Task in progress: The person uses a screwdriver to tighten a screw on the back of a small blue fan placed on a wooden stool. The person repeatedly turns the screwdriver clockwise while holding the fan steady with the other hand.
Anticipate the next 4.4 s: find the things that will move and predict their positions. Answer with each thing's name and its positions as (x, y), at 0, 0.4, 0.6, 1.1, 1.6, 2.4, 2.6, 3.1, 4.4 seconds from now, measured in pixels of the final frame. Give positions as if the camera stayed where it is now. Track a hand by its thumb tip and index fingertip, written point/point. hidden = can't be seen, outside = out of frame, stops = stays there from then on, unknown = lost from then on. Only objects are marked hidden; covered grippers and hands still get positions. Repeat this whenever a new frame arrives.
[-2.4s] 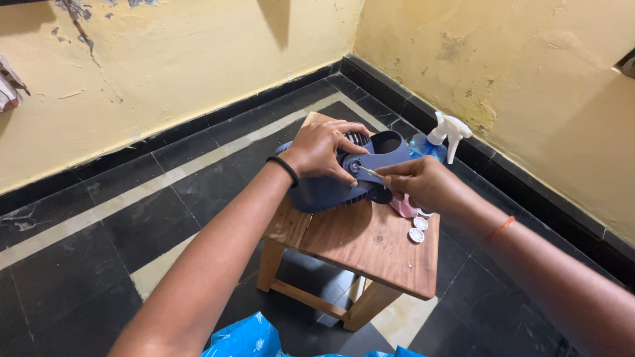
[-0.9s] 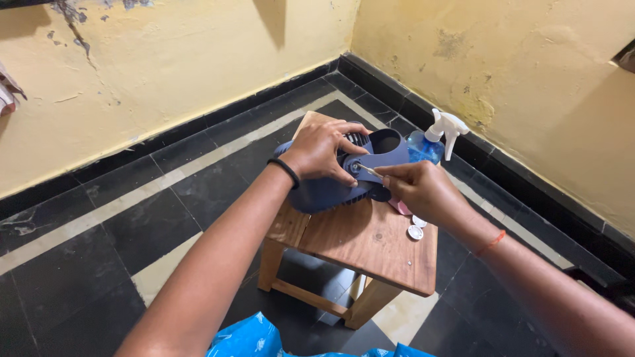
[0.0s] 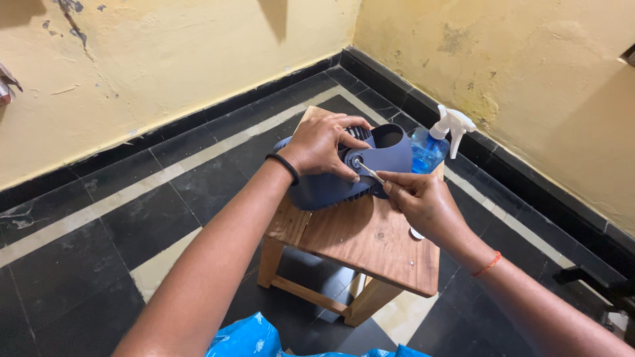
small blue fan: (343, 170) (343, 168) (343, 169) (340, 169) (345, 166) (339, 172) (332, 172) (334, 155) (318, 143)
screwdriver with clear handle: (384, 182) (383, 180) (383, 180) (390, 169) (383, 161) (378, 174) (373, 179) (375, 192) (338, 89)
left hand: (356, 181)/(370, 151) (355, 182)/(369, 152) (357, 182)/(372, 151) (354, 180)/(366, 148) (353, 172)/(367, 139) (346, 180)/(365, 149) (344, 183)/(362, 153) (329, 186)/(346, 172) (329, 147)/(341, 121)
right hand: (389, 187)/(377, 173) (387, 185)/(376, 173) (389, 185)/(378, 171) (402, 180)/(379, 158) (384, 167)/(379, 164) (379, 190)/(379, 189) (380, 191)/(375, 188) (381, 202)/(364, 195) (343, 104)/(339, 77)

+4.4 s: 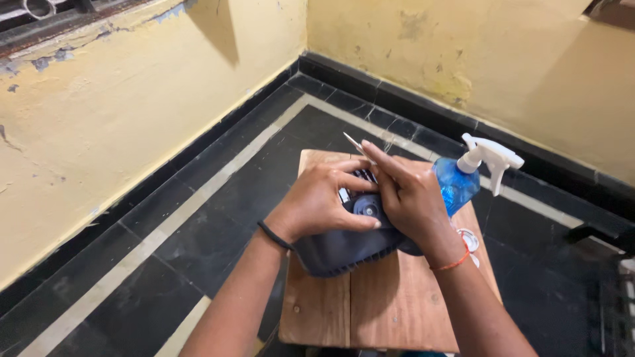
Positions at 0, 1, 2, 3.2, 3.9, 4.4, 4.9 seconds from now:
small blue fan: (357, 224) (380, 246) (364, 236) (362, 238) stops
screwdriver with clear handle: (365, 153) (369, 164) (415, 217) (413, 214) (408, 220) (403, 216) (405, 222)
left hand: (372, 225)/(374, 186) (388, 252)/(375, 204) (384, 235)/(358, 197) (375, 237)/(357, 197) (375, 231)/(351, 192) stops
right hand: (375, 168)/(364, 139) (378, 178)/(365, 154) (414, 223)/(397, 212) (426, 215)/(390, 215) (411, 225)/(390, 218) (406, 220)/(386, 214) (409, 226)/(389, 217)

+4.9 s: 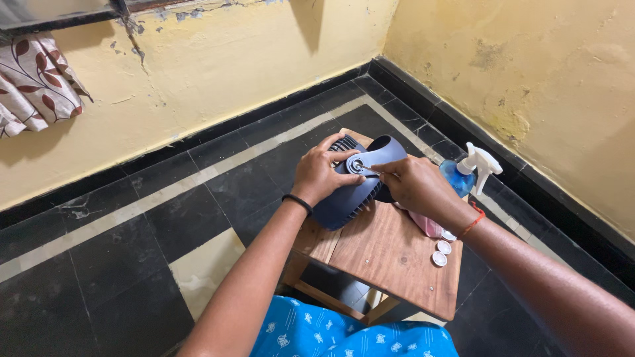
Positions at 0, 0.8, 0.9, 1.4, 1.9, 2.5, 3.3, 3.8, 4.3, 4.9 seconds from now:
screwdriver with clear handle: (382, 174) (391, 165) (389, 167) (389, 172) (387, 175) (394, 177) (396, 181) (394, 172) (395, 176) (392, 172)
left hand: (364, 185)/(355, 155) (367, 189)/(366, 159) (366, 190)/(367, 160) (364, 186)/(365, 156) (364, 194)/(368, 164) stops
right hand: (383, 176)/(373, 169) (409, 172)/(374, 163) (415, 173)/(372, 161) (389, 174)/(379, 170) (394, 179)/(378, 166) (397, 188)/(388, 177) (395, 188)/(387, 179) (401, 180)/(392, 166) (393, 182)/(397, 185) (395, 170)/(396, 170)

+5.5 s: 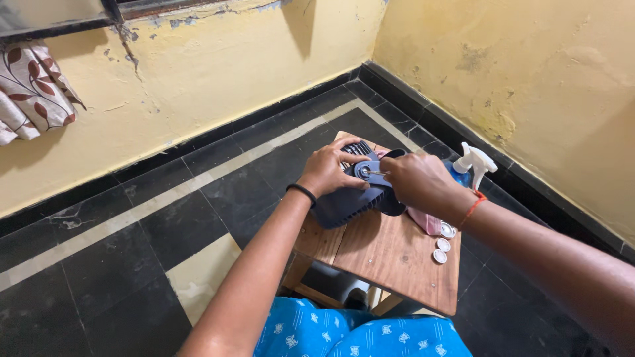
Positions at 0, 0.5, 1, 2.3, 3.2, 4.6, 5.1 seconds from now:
screwdriver with clear handle: (391, 174) (391, 178) (391, 178) (392, 174) (391, 174) (390, 174) (399, 158)

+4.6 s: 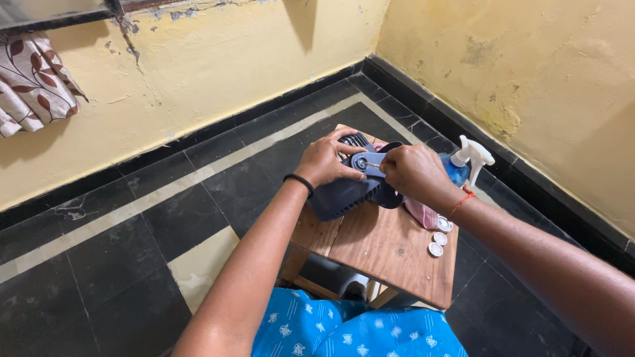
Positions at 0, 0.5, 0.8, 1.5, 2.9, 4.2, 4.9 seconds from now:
screwdriver with clear handle: (388, 168) (397, 152) (396, 148) (387, 166) (386, 164) (395, 143) (399, 148)

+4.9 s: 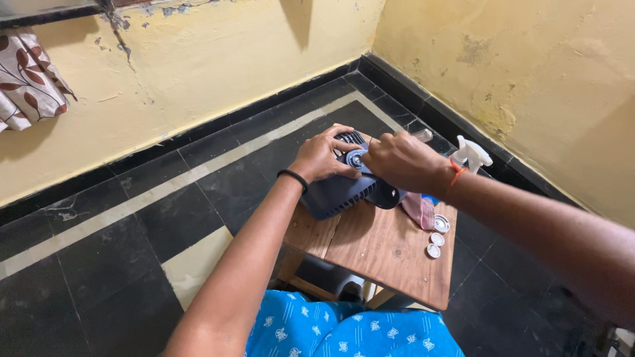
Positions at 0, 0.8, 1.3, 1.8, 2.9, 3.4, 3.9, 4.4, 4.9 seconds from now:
screwdriver with clear handle: (395, 148) (399, 154) (412, 200) (385, 236) (391, 235) (391, 235) (389, 236) (421, 206) (394, 188)
left hand: (358, 180)/(362, 150) (358, 180)/(360, 150) (358, 184)/(362, 155) (359, 185)/(362, 156) (363, 188)/(368, 157) (362, 185)/(367, 159) (370, 189)/(370, 160) stops
right hand: (379, 165)/(382, 161) (378, 165)/(381, 161) (406, 205)/(408, 207) (390, 217)/(394, 220) (365, 173)/(370, 173) (369, 180)/(367, 165) (388, 228)/(394, 228) (425, 214)/(427, 213) (392, 187)/(384, 174)

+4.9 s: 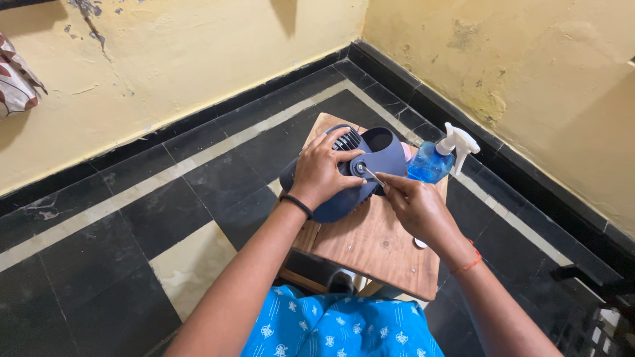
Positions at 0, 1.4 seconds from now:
screwdriver with clear handle: (384, 185) (386, 167)
right hand: (382, 184)/(373, 170) (396, 177)/(370, 161)

